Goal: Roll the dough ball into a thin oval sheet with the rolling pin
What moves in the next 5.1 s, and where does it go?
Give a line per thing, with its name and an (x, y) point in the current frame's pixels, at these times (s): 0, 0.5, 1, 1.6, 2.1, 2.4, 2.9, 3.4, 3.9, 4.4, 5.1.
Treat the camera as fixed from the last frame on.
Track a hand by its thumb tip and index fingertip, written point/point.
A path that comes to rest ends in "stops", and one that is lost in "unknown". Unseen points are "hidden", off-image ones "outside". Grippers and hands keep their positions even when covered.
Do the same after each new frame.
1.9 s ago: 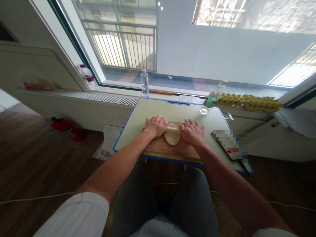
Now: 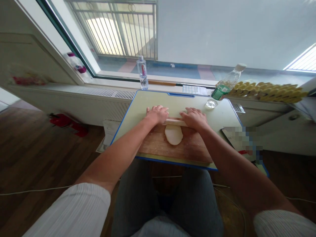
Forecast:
wooden rolling pin: (174, 122) (175, 124) (175, 129) (176, 136) (176, 132) (176, 129) (175, 129) (175, 131) (176, 137) (176, 137) (175, 127)
left hand: (168, 112)/(167, 109) (169, 115)/(168, 112) (170, 122)/(167, 116) (171, 132)/(165, 122) (169, 116)/(166, 115) (168, 109)/(165, 107) (171, 111)/(168, 110) (171, 115)/(168, 113) (169, 126)/(167, 118) (168, 127)/(167, 121) (165, 108)/(164, 108)
right hand: (181, 112)/(186, 108) (181, 115)/(187, 109) (183, 121)/(187, 119) (185, 132)/(187, 128) (186, 120)/(187, 116) (185, 112)/(188, 111) (184, 114)/(188, 112) (184, 117)/(189, 114) (187, 130)/(191, 123) (187, 129)/(189, 122) (183, 110)/(188, 108)

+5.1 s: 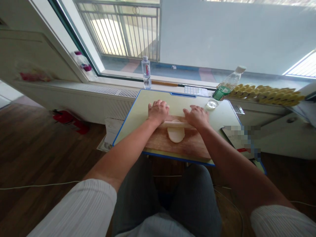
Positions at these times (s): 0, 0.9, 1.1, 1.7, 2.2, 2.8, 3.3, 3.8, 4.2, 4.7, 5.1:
wooden rolling pin: (177, 125) (177, 133) (178, 133) (177, 123) (178, 121) (178, 124) (178, 128) (178, 140) (178, 130) (178, 130) (178, 139)
left hand: (168, 106)/(167, 107) (169, 122)/(167, 121) (168, 122)/(167, 120) (169, 108)/(168, 109) (171, 104)/(169, 105) (171, 110)/(170, 110) (171, 117)/(170, 116) (170, 136)/(166, 123) (172, 121)/(170, 116) (172, 121)/(170, 117) (170, 135)/(169, 130)
right hand: (185, 109)/(190, 108) (189, 128)/(190, 124) (189, 127)/(191, 125) (187, 111)/(192, 111) (187, 108)/(192, 109) (185, 112)/(191, 112) (186, 120)/(191, 117) (187, 138)/(194, 130) (187, 123)/(190, 121) (187, 124)/(190, 124) (188, 136)/(188, 135)

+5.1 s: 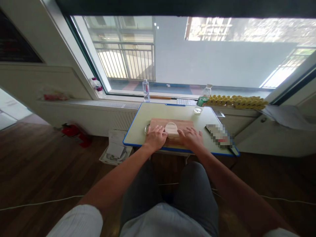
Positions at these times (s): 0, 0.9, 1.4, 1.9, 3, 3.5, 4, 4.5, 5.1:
left hand: (166, 131)/(166, 129) (169, 119)/(166, 117) (170, 125)/(166, 120) (170, 122)/(166, 119) (170, 126)/(165, 122) stops
right hand: (179, 131)/(180, 132) (179, 119)/(182, 117) (180, 125)/(183, 121) (179, 123)/(183, 119) (180, 127)/(184, 123) (180, 128)/(183, 125) (180, 127)/(183, 123) (180, 125)/(183, 121) (179, 128)/(183, 124)

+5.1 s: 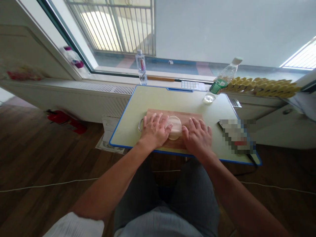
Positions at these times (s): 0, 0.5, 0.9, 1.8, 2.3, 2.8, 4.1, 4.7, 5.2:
wooden rolling pin: (176, 132) (175, 122) (175, 132) (175, 119) (175, 128) (175, 123) (175, 121) stops
left hand: (171, 124)/(168, 116) (171, 107)/(168, 105) (170, 121)/(168, 116) (171, 106)/(169, 107) (171, 114)/(168, 114) (173, 109)/(169, 109) (172, 106)/(169, 108) stops
right hand: (185, 125)/(189, 118) (183, 112)/(187, 106) (183, 125)/(187, 118) (181, 111)/(184, 107) (183, 119)/(185, 116) (179, 113)/(185, 108) (180, 109)/(187, 107) stops

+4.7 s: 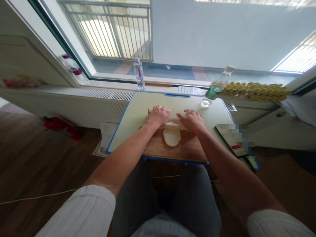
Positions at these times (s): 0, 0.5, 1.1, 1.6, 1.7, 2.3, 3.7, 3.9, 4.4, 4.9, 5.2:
wooden rolling pin: (173, 125) (173, 125) (174, 129) (175, 133) (175, 133) (174, 125) (174, 131) (174, 128) (174, 124) (175, 129) (175, 136)
left hand: (170, 110)/(166, 112) (170, 111)/(166, 114) (169, 117)/(166, 118) (170, 125)/(166, 123) (169, 126)/(166, 123) (169, 113)/(167, 113) (171, 124)/(167, 119) (171, 118)/(167, 116) (171, 112)/(168, 110) (171, 121)/(167, 118) (171, 135)/(167, 122)
right hand: (178, 113)/(184, 112) (179, 114)/(184, 112) (179, 119)/(185, 116) (183, 127)/(185, 126) (184, 128)/(185, 126) (180, 115)/(184, 111) (182, 126)/(187, 122) (183, 121)/(185, 118) (181, 115)/(184, 112) (182, 123)/(184, 122) (183, 139)/(188, 128)

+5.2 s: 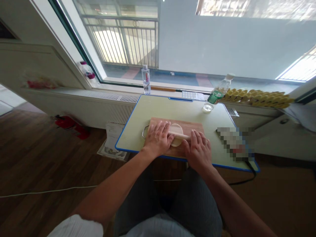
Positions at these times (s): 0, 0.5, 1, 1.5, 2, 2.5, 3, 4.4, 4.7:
wooden rolling pin: (178, 136) (178, 130) (178, 125) (178, 133) (178, 137) (177, 141) (178, 136) (177, 141) (178, 142)
left hand: (174, 134)/(171, 123) (175, 124)/(173, 118) (176, 114)/(172, 111) (176, 129)/(172, 121) (174, 138)/(172, 127) (174, 145)/(172, 132) (176, 137)/(172, 127) (169, 131)/(169, 124) (169, 132)/(169, 125)
right hand: (185, 139)/(190, 130) (184, 127)/(189, 122) (183, 117)/(188, 114) (185, 131)/(190, 125) (184, 141)/(191, 130) (183, 149)/(191, 135) (183, 138)/(191, 129) (190, 135)/(192, 130) (191, 137)/(193, 131)

